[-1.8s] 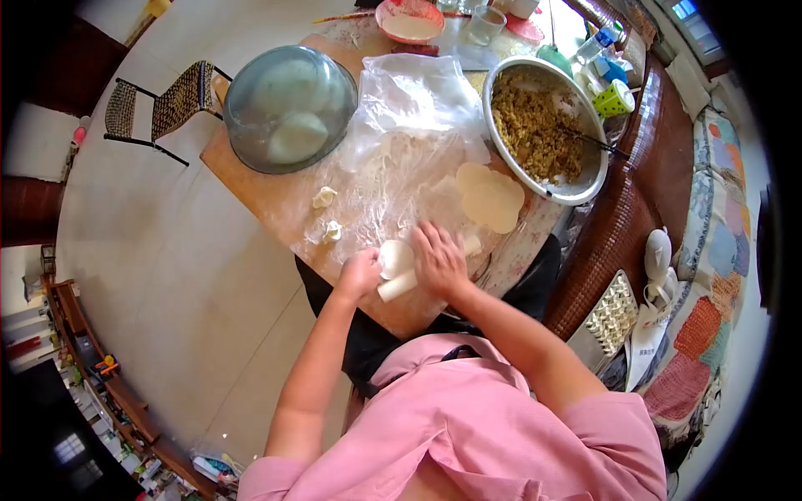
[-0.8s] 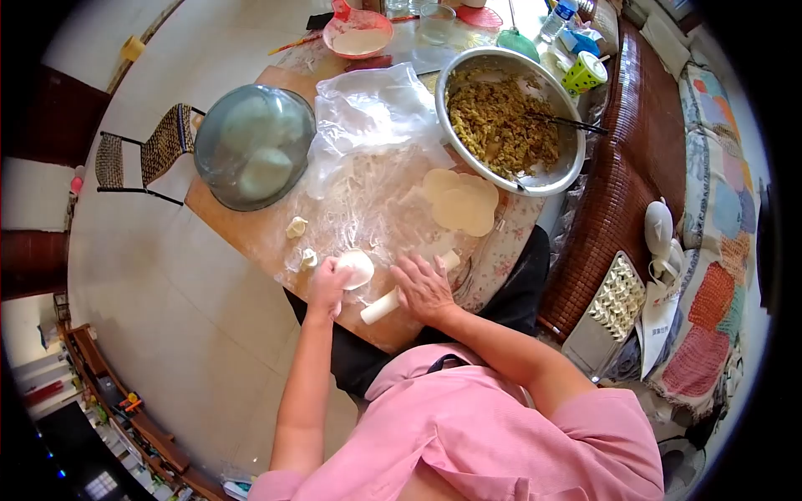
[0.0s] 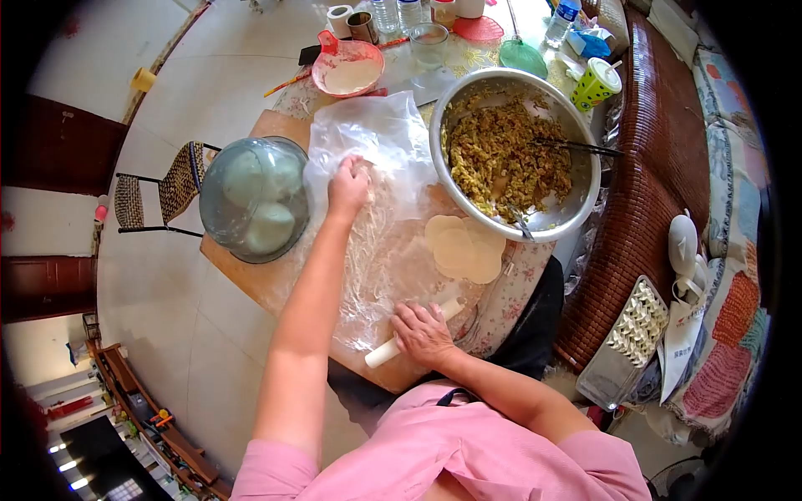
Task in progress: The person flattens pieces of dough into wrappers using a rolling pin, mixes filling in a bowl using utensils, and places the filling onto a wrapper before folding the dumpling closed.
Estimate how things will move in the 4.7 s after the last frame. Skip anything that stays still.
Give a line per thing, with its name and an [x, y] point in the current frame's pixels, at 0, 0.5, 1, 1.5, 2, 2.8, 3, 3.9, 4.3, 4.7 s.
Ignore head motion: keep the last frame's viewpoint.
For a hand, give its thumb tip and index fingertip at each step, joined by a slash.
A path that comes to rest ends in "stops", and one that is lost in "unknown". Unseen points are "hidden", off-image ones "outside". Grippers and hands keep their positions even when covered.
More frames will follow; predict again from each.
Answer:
piece of dough: hidden hidden hidden hidden [360, 295] [367, 309] [385, 333] stops
left hand: [362, 168]/[361, 162] [401, 178]/[392, 172] [372, 222]/[361, 200] [375, 267]/[364, 252] [385, 298]/[377, 283] [377, 312]/[372, 303] [388, 331]/[386, 328] [379, 331]/[377, 325] stops

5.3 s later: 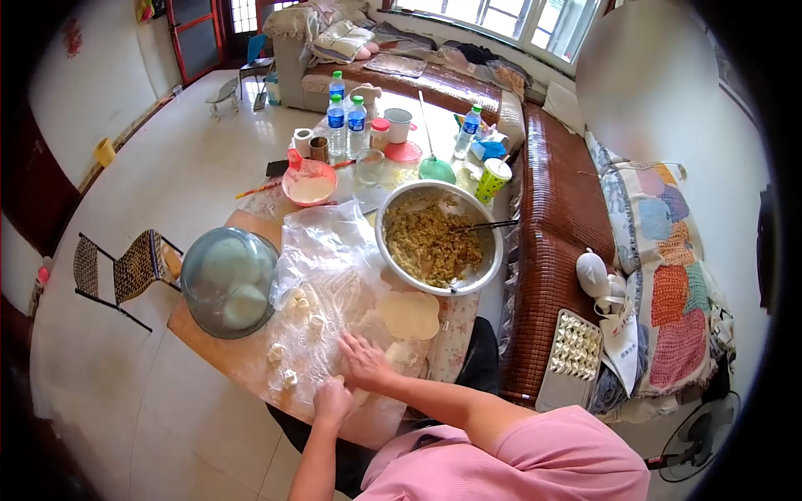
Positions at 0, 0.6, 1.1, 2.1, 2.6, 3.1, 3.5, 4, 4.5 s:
white rolling pin: [377, 373] [380, 393] [371, 374] [369, 382] [370, 384] [373, 388] [371, 385] [376, 388] [381, 384]
piece of dough: [345, 382] [353, 392] [352, 376] [351, 382] [350, 378] [350, 383] [350, 381] [334, 373] [382, 311]
left hand: [343, 385]/[341, 383] [348, 392]/[346, 392] [347, 380]/[344, 379] [340, 386]/[339, 385] [340, 375]/[337, 375] [336, 378]/[335, 378] [336, 381]/[335, 380] [331, 370]/[324, 366] [370, 309]/[369, 305]
right hand: [347, 364]/[343, 341] [366, 377]/[358, 359] [350, 359]/[342, 341] [354, 365]/[345, 347] [358, 368]/[349, 348] [366, 377]/[354, 357] [361, 374]/[351, 354] [365, 385]/[358, 368] [364, 388]/[360, 374]

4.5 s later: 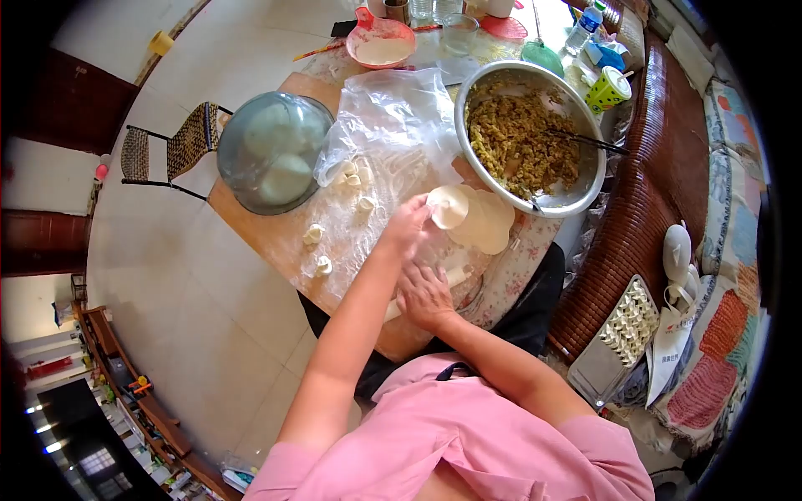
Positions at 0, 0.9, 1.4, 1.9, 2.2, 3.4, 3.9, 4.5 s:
white rolling pin: [421, 294] [414, 301] [418, 304] [408, 289] [414, 304] [411, 295] [406, 278] [410, 296]
piece of dough: [365, 204] [367, 237] [368, 256] [385, 286] [386, 292] [388, 286] [383, 271] [386, 280]
left hand: [430, 205]/[431, 198] [391, 247]/[383, 222] [373, 254]/[374, 245] [383, 290]/[381, 287] [377, 287]/[376, 286] [372, 281]/[374, 279] stops
right hand: [401, 295]/[401, 277] [405, 300]/[403, 279] [410, 299]/[413, 291] [392, 263]/[388, 236] [404, 283]/[399, 256] [404, 277]/[398, 253] [391, 259]/[385, 232] [405, 284]/[397, 258]

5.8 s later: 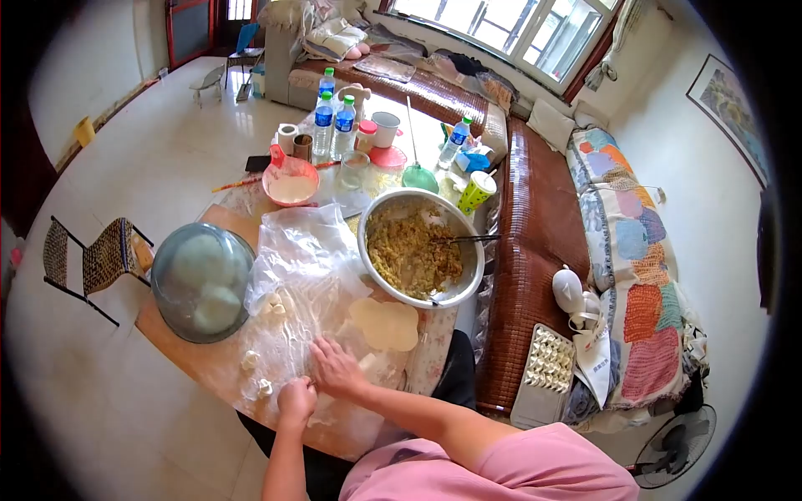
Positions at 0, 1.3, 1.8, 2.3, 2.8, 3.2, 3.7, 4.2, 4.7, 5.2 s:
white rolling pin: [343, 380] [341, 382] [350, 402] [350, 400] [353, 401] [355, 401] [357, 403] [346, 386] [347, 384] [351, 398]
piece of dough: [312, 381] [308, 384] [314, 378] [387, 324] stops
piece of dough: [277, 309] [277, 309] [277, 309] [286, 298] [305, 379] [308, 381] [312, 384] [323, 392] [324, 385] [329, 393]
left hand: [312, 385]/[309, 384] [309, 385]/[302, 388] [311, 375]/[301, 368] [302, 309]/[296, 294] [314, 386]/[313, 377] [338, 363]/[323, 338] [312, 363]/[313, 354] [324, 396]/[319, 398] [325, 392]/[320, 392] [321, 387]/[318, 387]
right hand: [321, 371]/[315, 348] [313, 360]/[311, 338] [343, 407]/[336, 389] [342, 406]/[337, 390] [344, 407]/[338, 393] [346, 407]/[340, 393] [352, 406]/[351, 397] [323, 367]/[318, 347] [321, 366]/[314, 346] [341, 387]/[330, 369]

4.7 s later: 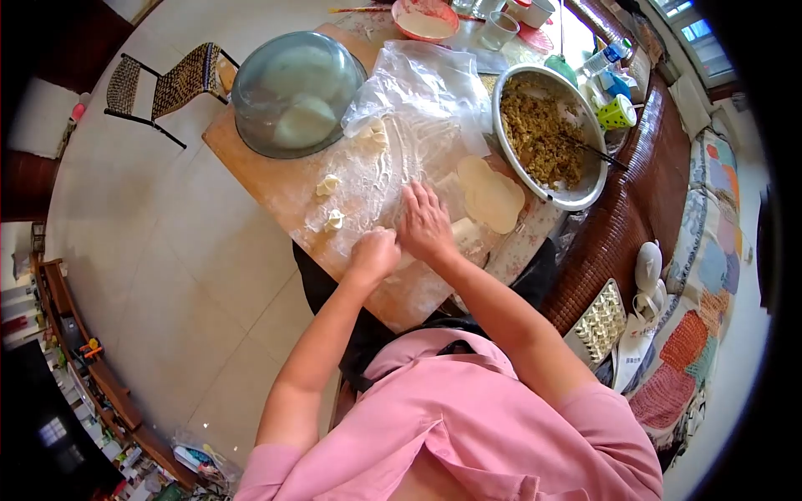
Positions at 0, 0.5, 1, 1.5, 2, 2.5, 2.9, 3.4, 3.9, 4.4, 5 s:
white rolling pin: [429, 244] [426, 262] [425, 262] [424, 242] [422, 256] [421, 256] [420, 252] [421, 242] [420, 240] [427, 265] [424, 264]
piece of dough: [400, 237] [403, 248] [401, 248] [398, 235] [396, 243] [398, 241] [396, 237] [396, 224] [387, 229] [405, 224] [493, 216]
left hand: [397, 246]/[392, 243] [397, 238]/[392, 237] [388, 244]/[388, 245] [398, 234]/[388, 235] [391, 228]/[382, 233] [389, 236]/[386, 237] [393, 238]/[385, 240] [393, 224]/[385, 221] [380, 233]/[371, 231] [415, 215]/[407, 203] [387, 168]/[390, 151]
right hand: [409, 214]/[409, 189] [420, 245]/[416, 220] [420, 249]/[415, 223] [406, 210]/[406, 183] [415, 235]/[413, 208] [412, 238]/[407, 212] [407, 225]/[404, 202] [401, 214]/[404, 188] [402, 211]/[403, 186] [413, 270]/[414, 246] [411, 267]/[409, 244]

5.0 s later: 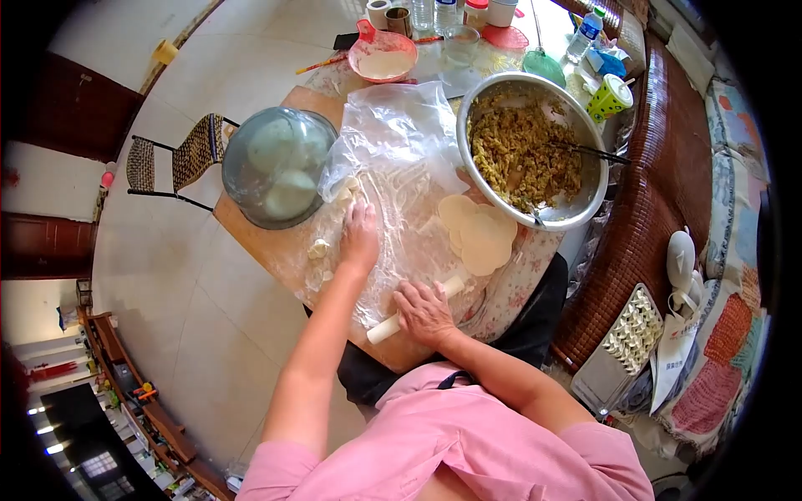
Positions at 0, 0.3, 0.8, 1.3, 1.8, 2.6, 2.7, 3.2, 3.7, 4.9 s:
white rolling pin: [415, 311] [416, 312] [416, 312] [421, 314] [412, 296] [413, 307] [413, 306] [408, 291] [409, 300] [408, 305]
piece of dough: [356, 198] [367, 271] [371, 277] [374, 283] [381, 294] [384, 300] [386, 299] [379, 290] [380, 291] [372, 298]
left hand: [369, 224]/[370, 206] [378, 284]/[378, 276] [402, 251]/[392, 225] [376, 288]/[371, 281] [383, 294]/[379, 294] [383, 288]/[378, 289] [381, 292]/[377, 292] [376, 294]/[373, 295] [373, 287]/[368, 287] [364, 289]/[364, 288]
right hand: [402, 315]/[397, 293] [403, 317]/[400, 297] [403, 317]/[402, 301] [412, 314]/[414, 302] [391, 276]/[384, 250] [404, 291]/[400, 270] [404, 289]/[401, 268] [388, 259]/[383, 239] [401, 282]/[392, 263] [394, 293]/[391, 270]

